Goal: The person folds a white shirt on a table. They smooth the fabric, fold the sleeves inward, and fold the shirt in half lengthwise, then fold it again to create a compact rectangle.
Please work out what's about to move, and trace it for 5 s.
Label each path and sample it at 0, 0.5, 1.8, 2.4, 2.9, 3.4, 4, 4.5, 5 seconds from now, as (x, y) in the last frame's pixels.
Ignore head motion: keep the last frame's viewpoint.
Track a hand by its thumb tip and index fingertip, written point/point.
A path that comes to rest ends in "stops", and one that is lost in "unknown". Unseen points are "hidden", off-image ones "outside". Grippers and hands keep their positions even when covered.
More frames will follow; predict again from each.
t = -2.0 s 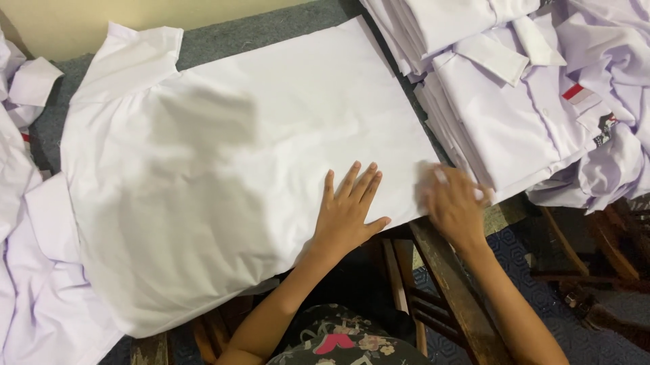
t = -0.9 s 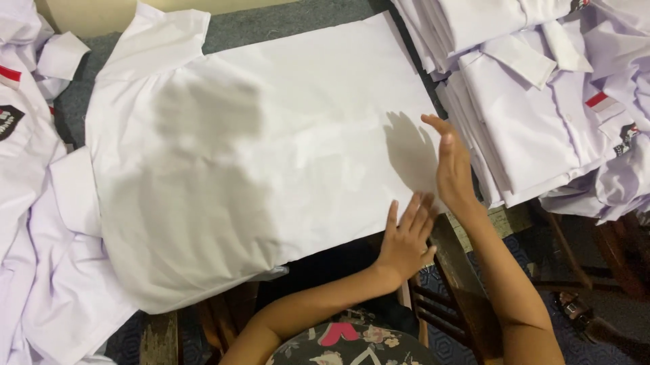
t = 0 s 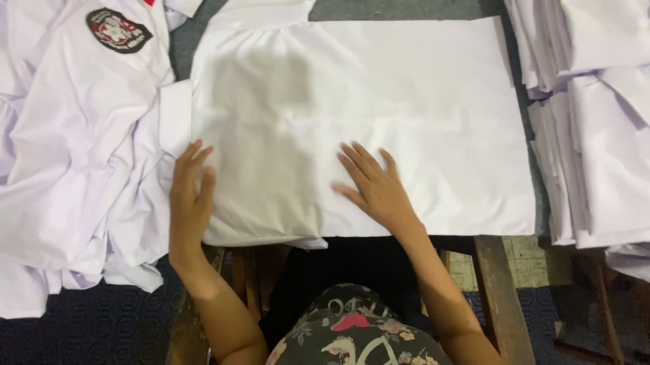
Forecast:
left hand: (211, 168)/(215, 150) (218, 166)/(226, 157) (152, 168)/(186, 146) (194, 166)/(201, 150) (199, 167)/(215, 151) (293, 111)/(292, 81) (353, 56)/(353, 29) (348, 52)/(348, 24) (231, 31)/(222, 2)
right hand: (337, 189)/(339, 155) (368, 251)/(385, 184) (244, 222)/(226, 188) (237, 254)/(226, 205) (303, 215)/(289, 185) (382, 137)/(374, 106) (404, 33)/(402, 17) (393, 43)/(391, 19) (386, 38)/(383, 24)

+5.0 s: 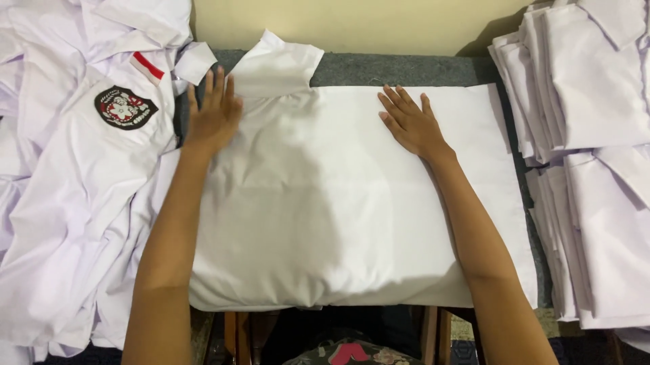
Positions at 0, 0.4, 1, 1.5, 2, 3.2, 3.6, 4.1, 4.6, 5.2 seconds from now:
left hand: (233, 102)/(226, 76) (200, 112)/(197, 115) (209, 105)/(195, 89) (273, 97)/(271, 82) (272, 98)/(270, 81) (301, 103)/(297, 77) (343, 137)/(342, 109) (343, 136)/(341, 110) (342, 138)/(340, 109) (333, 131)/(330, 102)
right hand: (380, 114)/(378, 98) (380, 115)/(379, 98) (381, 116)/(380, 100) (463, 99)/(468, 85) (371, 127)/(368, 109) (411, 98)/(408, 91) (359, 131)/(357, 110) (454, 99)/(488, 78) (339, 146)/(339, 121) (451, 98)/(458, 82)

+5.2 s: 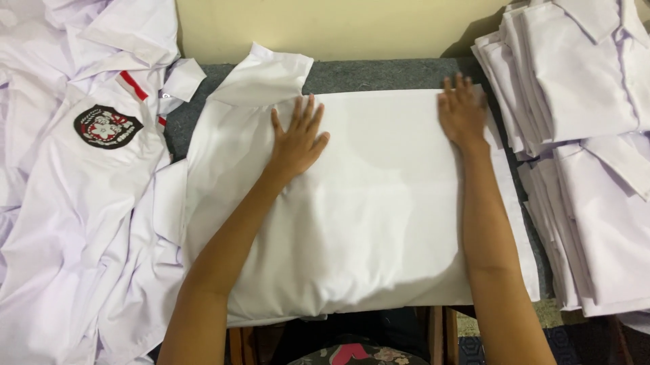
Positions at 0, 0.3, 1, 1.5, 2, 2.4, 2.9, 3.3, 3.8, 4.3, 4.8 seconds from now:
left hand: (325, 134)/(320, 106) (239, 105)/(232, 87) (351, 151)/(340, 128) (291, 153)/(289, 129) (236, 149)/(229, 127) (342, 198)/(329, 168) (309, 245)/(304, 216) (267, 275)/(243, 244) (267, 279)/(270, 248) (169, 297)/(192, 253) (240, 273)/(215, 246)
right hand: (438, 95)/(443, 79) (449, 91)/(456, 77) (339, 159)/(336, 133) (424, 142)/(423, 123) (475, 132)/(484, 114) (367, 200)/(355, 173) (396, 239)/(395, 211) (462, 247)/(471, 223) (281, 295)/(268, 266) outside (318, 285)/(308, 277)

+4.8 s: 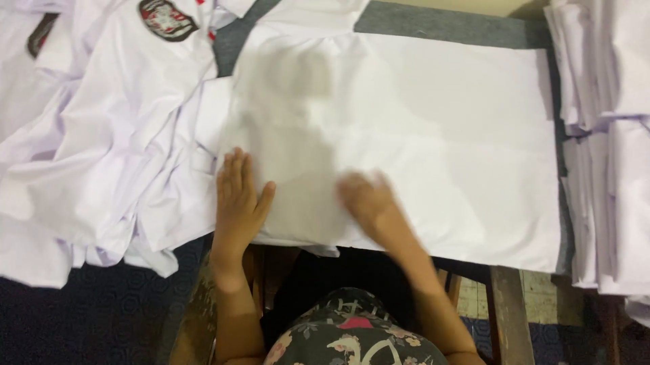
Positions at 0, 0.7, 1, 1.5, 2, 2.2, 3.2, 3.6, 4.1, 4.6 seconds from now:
left hand: (271, 182)/(249, 156) (360, 185)/(370, 155) (385, 176)/(384, 150) (385, 178)/(383, 151) (385, 179)/(383, 151) (386, 178)/(383, 151) (387, 179)/(385, 150) (387, 180)/(385, 151) (431, 197)/(439, 170) (489, 259)/(499, 230)
right hand: (344, 207)/(335, 198) (402, 187)/(406, 164) (397, 171)/(404, 168) (430, 186)/(431, 185) (451, 241)/(452, 240) (440, 245)/(445, 232) (507, 216)/(521, 198) (495, 217)/(501, 200) (458, 199)/(459, 178) (527, 210)/(547, 196)

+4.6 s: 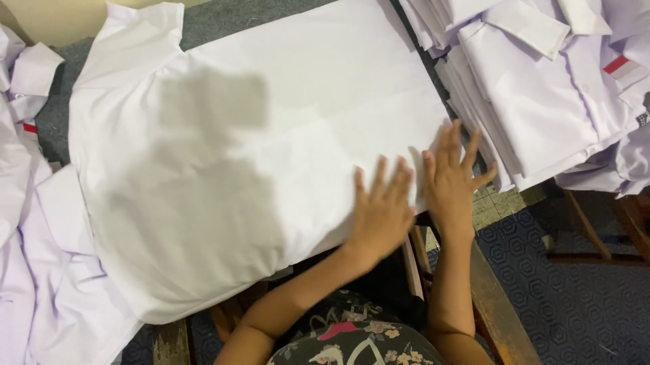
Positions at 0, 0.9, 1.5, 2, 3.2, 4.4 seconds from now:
white short-sleeved shirt: (259, 147) (259, 147) (259, 147) (265, 154) (262, 129) (261, 126)
left hand: (411, 213)/(409, 180) (125, 328)/(137, 281) (145, 347)/(145, 288) (138, 327)/(141, 293) (109, 238)/(98, 233) (118, 225)/(96, 223)
right hand: (418, 154)/(434, 129) (336, 237)/(326, 201) (380, 232)/(323, 216) (449, 202)/(420, 177) (437, 105)/(449, 102) (364, 184)/(372, 187)

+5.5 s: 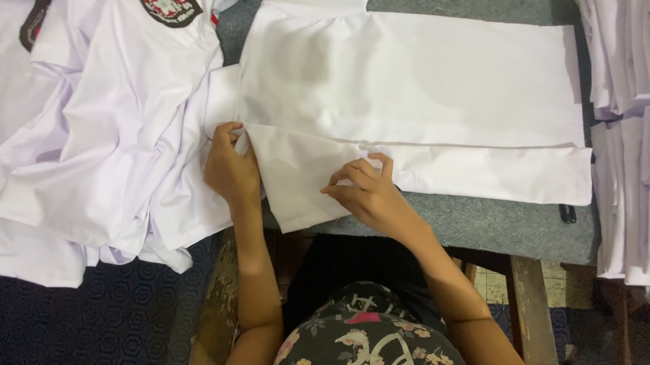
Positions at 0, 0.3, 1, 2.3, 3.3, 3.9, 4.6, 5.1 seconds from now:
right hand: (329, 201)/(326, 194) (337, 233)/(337, 218) (346, 235)/(356, 230) (312, 265)/(303, 259) (316, 252)/(312, 244) (303, 231)/(301, 227) (336, 259)/(339, 259) (361, 182)/(352, 181)

